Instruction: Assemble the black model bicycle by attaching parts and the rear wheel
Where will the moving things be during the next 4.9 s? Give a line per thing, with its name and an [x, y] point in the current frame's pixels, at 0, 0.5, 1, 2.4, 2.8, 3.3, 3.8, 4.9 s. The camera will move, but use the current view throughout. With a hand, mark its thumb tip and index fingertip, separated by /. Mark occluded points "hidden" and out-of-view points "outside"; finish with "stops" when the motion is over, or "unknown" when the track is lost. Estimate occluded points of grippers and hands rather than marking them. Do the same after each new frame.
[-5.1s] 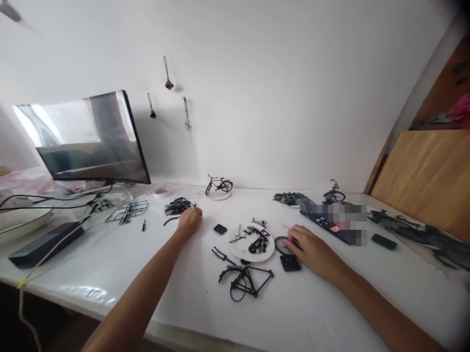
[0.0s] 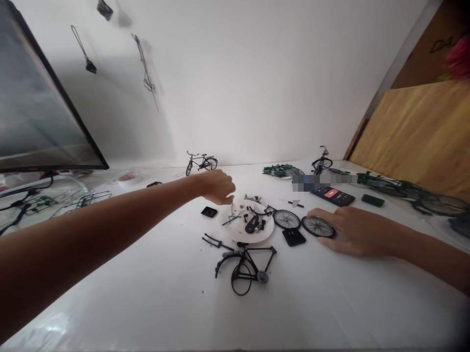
spoked model bicycle wheel: hidden [317, 225] hidden [251, 214] [253, 213] [255, 212] stops
left hand: [228, 199]/[222, 198] [240, 209]/[245, 211] [241, 187]/[246, 187] [254, 211]/[259, 206] [255, 216]/[265, 208] [256, 211]/[263, 206] [256, 213]/[264, 209] [259, 216]/[267, 208]

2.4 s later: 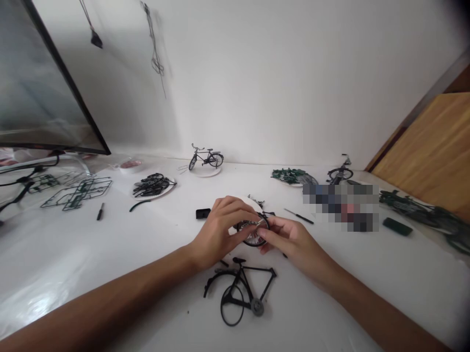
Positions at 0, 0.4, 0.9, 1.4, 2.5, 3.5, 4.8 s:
left hand: [257, 227]/[263, 222] [257, 232]/[270, 224] [258, 227]/[268, 222] [258, 230]/[269, 226] [261, 234]/[272, 226] [262, 235]/[271, 232] [257, 229]/[260, 224]
right hand: [257, 228]/[255, 232] [261, 227]/[258, 230] [263, 225]/[260, 229] [263, 225]/[261, 230] [265, 228]/[262, 229] [261, 232]/[266, 232] [258, 230]/[260, 230]

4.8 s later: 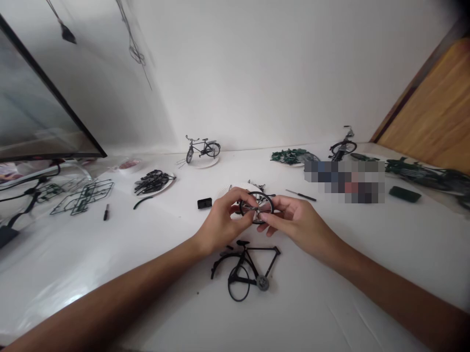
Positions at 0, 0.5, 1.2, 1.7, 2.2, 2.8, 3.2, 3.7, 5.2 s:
spoked model bicycle wheel: [257, 208] [260, 207] [258, 209] [258, 210] [264, 216] [264, 219] [264, 217] [268, 211] [273, 207]
left hand: [257, 212]/[259, 207] [255, 207]/[258, 204] [258, 214]/[247, 200] [258, 218]/[256, 200] [261, 222]/[263, 211] [260, 222]/[265, 213] [255, 217]/[263, 212] [251, 215]/[269, 204] [205, 198]/[205, 197]
right hand: [258, 213]/[260, 212] [261, 208]/[268, 214] [261, 211]/[268, 217] [266, 215]/[273, 221] [267, 219]/[272, 225] [266, 220]/[271, 226] [265, 223]/[266, 222] [264, 216]/[264, 213] [267, 209]/[272, 212]

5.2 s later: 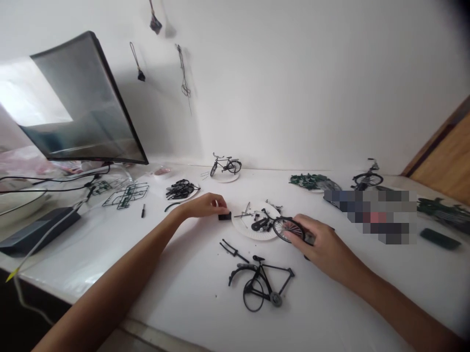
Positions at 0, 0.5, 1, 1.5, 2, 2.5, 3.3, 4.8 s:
spoked model bicycle wheel: [289, 230] [290, 235] [285, 244] [286, 246] [286, 248] [282, 251] stops
left hand: [226, 212]/[224, 210] [224, 217]/[221, 209] [248, 223]/[250, 217] [235, 210]/[238, 211] [241, 211]/[240, 213] [261, 239]/[252, 245] [246, 216]/[249, 201] [251, 227]/[253, 221]
right hand: [284, 230]/[288, 234] [284, 231]/[288, 240] [279, 235]/[275, 225] [279, 237]/[275, 232] [280, 236]/[278, 235] [273, 240]/[274, 252] [273, 224]/[266, 202] [277, 259]/[270, 230]

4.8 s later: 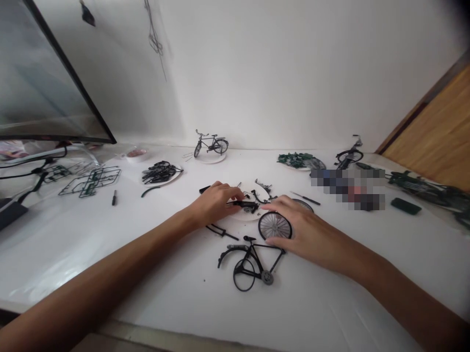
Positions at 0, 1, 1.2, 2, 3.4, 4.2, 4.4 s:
spoked model bicycle wheel: [275, 228] [260, 266] [255, 310] [178, 296] [236, 282] [237, 267] [232, 263]
black model bicycle frame: [250, 259] hidden hidden [238, 260] [251, 253] [249, 255] [243, 253]
left hand: [240, 207]/[243, 201] [272, 291]/[286, 234] [260, 317]/[272, 262] [186, 316]/[195, 266] [247, 299]/[246, 259] [246, 286]/[250, 282] [248, 292]/[253, 287]
right hand: [268, 236]/[261, 209] [256, 247]/[257, 204] [248, 280]/[243, 221] [254, 279]/[254, 291] [264, 269]/[251, 276] [264, 276]/[243, 257] [259, 277]/[255, 280]

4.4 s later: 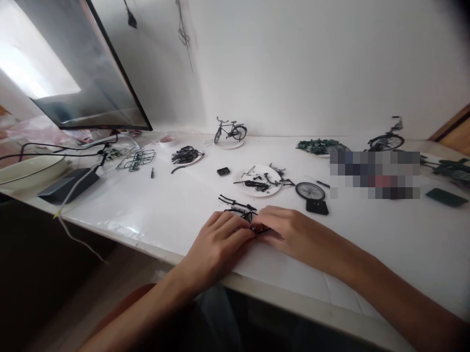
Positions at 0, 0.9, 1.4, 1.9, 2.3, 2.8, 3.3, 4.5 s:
black model bicycle frame: [252, 221] [251, 218] [252, 218] [251, 217] stops
left hand: [251, 241]/[255, 239] [244, 234]/[241, 243] [248, 239]/[246, 250] [244, 236]/[245, 246] [245, 237]/[245, 249] [248, 241]/[248, 249] [244, 231]/[252, 227] [246, 236]/[250, 238]
right hand: [261, 234]/[258, 236] [259, 235]/[263, 237] [262, 234]/[264, 238] [260, 233]/[264, 241] [261, 235]/[263, 240] [262, 232]/[259, 239] [264, 230]/[259, 236] [264, 226]/[267, 240]

